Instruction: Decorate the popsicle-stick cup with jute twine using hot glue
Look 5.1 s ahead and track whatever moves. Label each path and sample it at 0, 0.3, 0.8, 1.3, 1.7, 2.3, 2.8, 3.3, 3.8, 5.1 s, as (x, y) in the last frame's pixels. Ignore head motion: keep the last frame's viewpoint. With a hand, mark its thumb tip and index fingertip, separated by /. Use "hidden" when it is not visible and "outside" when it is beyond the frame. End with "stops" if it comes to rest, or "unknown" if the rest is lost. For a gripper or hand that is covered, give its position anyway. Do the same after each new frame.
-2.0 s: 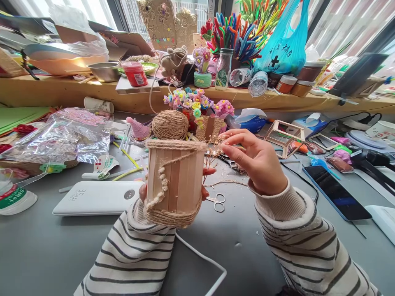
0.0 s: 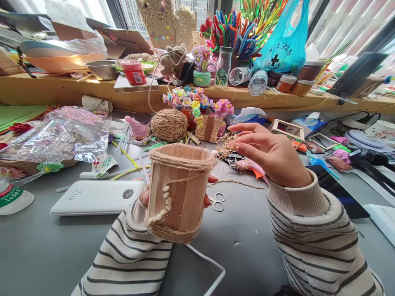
popsicle-stick cup wrapped with jute twine: (179, 192) (182, 193) (184, 193) (186, 193) (186, 193) (194, 166) (196, 164) (204, 172) (204, 170) (209, 174)
left hand: (163, 173)/(212, 180) (160, 180)/(209, 172) (151, 196)/(209, 174) (151, 198)/(213, 179) (151, 197)/(210, 171) (172, 171)/(196, 155) (177, 166)/(195, 161) (182, 172)/(208, 162) (183, 173)/(203, 162) (185, 180)/(206, 168)
right hand: (233, 146)/(229, 148) (232, 148)/(228, 150) (233, 147)/(227, 152) (232, 152)/(227, 152) (233, 150)/(230, 152) (248, 135)/(246, 137) (225, 153)/(224, 155) (216, 161)/(210, 154) (227, 154)/(220, 151) (223, 166)/(217, 167)

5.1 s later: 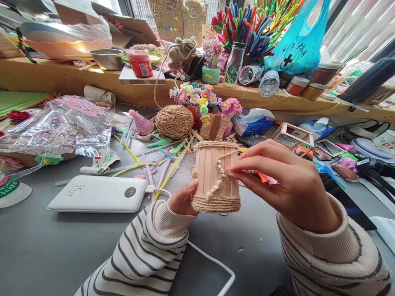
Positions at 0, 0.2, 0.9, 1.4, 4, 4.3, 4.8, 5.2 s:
right hand: (238, 171)/(231, 173) (237, 173)/(230, 170) (237, 173)/(231, 175) (237, 171)/(232, 172) (232, 173)/(218, 166) (231, 175)/(216, 168) (232, 178)/(217, 170) (244, 177)/(230, 170)

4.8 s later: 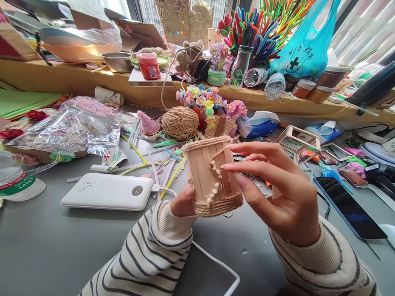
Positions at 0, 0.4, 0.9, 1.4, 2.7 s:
popsicle-stick cup wrapped with jute twine: hidden hidden (218, 213) (209, 172) (216, 178)
right hand: (239, 179)/(225, 171) (253, 179)/(239, 171) (273, 165)/(264, 153) (240, 166)/(232, 163) (238, 168)/(232, 166)

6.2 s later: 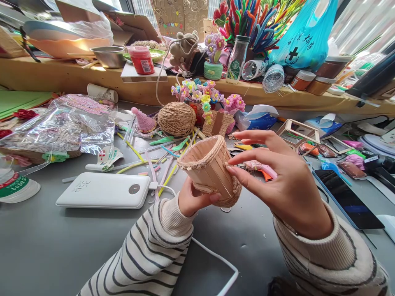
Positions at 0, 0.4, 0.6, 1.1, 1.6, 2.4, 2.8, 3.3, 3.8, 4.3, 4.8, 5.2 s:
popsicle-stick cup wrapped with jute twine: (212, 171) (211, 171) (211, 171) (212, 172) (213, 172) (218, 178) (218, 187) (194, 158) (195, 158) (207, 166) stops
left hand: (222, 197)/(224, 168) (222, 197)/(225, 170) (222, 198)/(225, 173) (221, 197)/(226, 170) (221, 198)/(225, 172) (211, 195)/(224, 174) (196, 197)/(224, 173) (204, 169)/(195, 152) (208, 172)/(193, 152) (208, 182)/(207, 161) (209, 183)/(209, 165) (210, 184)/(206, 161)
right hand: (235, 167)/(232, 166) (236, 168)/(232, 167) (235, 168)/(232, 168) (237, 168)/(235, 168) (237, 168)/(235, 169) (240, 163)/(239, 163) (246, 162)/(244, 162) (245, 147)/(244, 149) (236, 151)/(235, 152) (232, 156)/(231, 157) (232, 158)/(226, 158) (230, 161)/(225, 159)

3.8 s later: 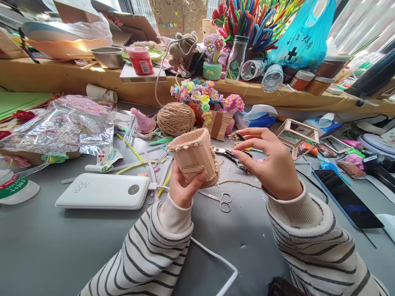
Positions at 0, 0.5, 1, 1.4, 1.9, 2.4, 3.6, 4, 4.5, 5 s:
popsicle-stick cup wrapped with jute twine: (194, 159) (207, 166) (206, 167) (206, 167) (207, 169) (191, 152) (180, 147) (199, 162) (208, 169) (211, 172)
pink hot glue gun: (261, 168) (261, 168) (261, 168) (261, 168) (261, 168) (261, 168) (262, 167) (277, 150) (276, 143) (270, 144)
left hand: (207, 172)/(193, 152) (208, 182)/(206, 161) (208, 183)/(208, 165) (209, 184)/(205, 161) (206, 186)/(210, 168) (198, 155)/(189, 147) (174, 153)/(179, 142) (204, 174)/(203, 157) (213, 191)/(213, 167) (218, 196)/(216, 173)
right hand: (235, 151)/(235, 152) (231, 156)/(230, 157) (231, 158)/(225, 158) (230, 161)/(224, 159) (235, 161)/(230, 157) (227, 153)/(224, 153) (261, 171)/(269, 176) (267, 152)/(275, 157) (269, 152)/(281, 145) (262, 156)/(278, 144)

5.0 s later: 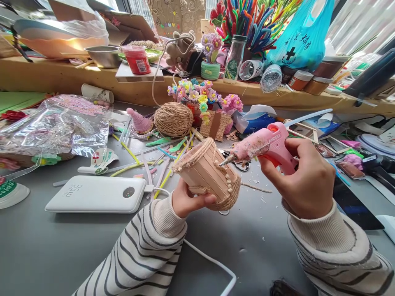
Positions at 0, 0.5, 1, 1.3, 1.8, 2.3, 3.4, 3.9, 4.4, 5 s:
popsicle-stick cup wrapped with jute twine: (208, 174) (208, 175) (208, 175) (208, 174) (206, 172) (206, 172) (159, 159) (152, 155) (161, 150) (171, 152)
pink hot glue gun: (268, 146) (268, 146) (270, 145) (272, 144) (274, 144) (275, 144) (267, 156) (256, 164) (261, 173) (261, 173)
left hand: (216, 199)/(214, 175) (216, 199)/(213, 176) (217, 199)/(213, 177) (216, 198)/(214, 174) (218, 195)/(213, 160) (219, 198)/(216, 161) (134, 162)/(168, 141) (123, 154)/(152, 138) (136, 153)/(163, 138) (149, 157)/(172, 143)
right hand: (261, 158)/(277, 145) (261, 158)/(278, 144) (263, 158)/(282, 144) (263, 157)/(284, 144) (264, 157)/(285, 143) (264, 157)/(287, 142) (265, 160)/(280, 161) (255, 167)/(265, 168) (224, 184)/(221, 186) (191, 199)/(190, 199)

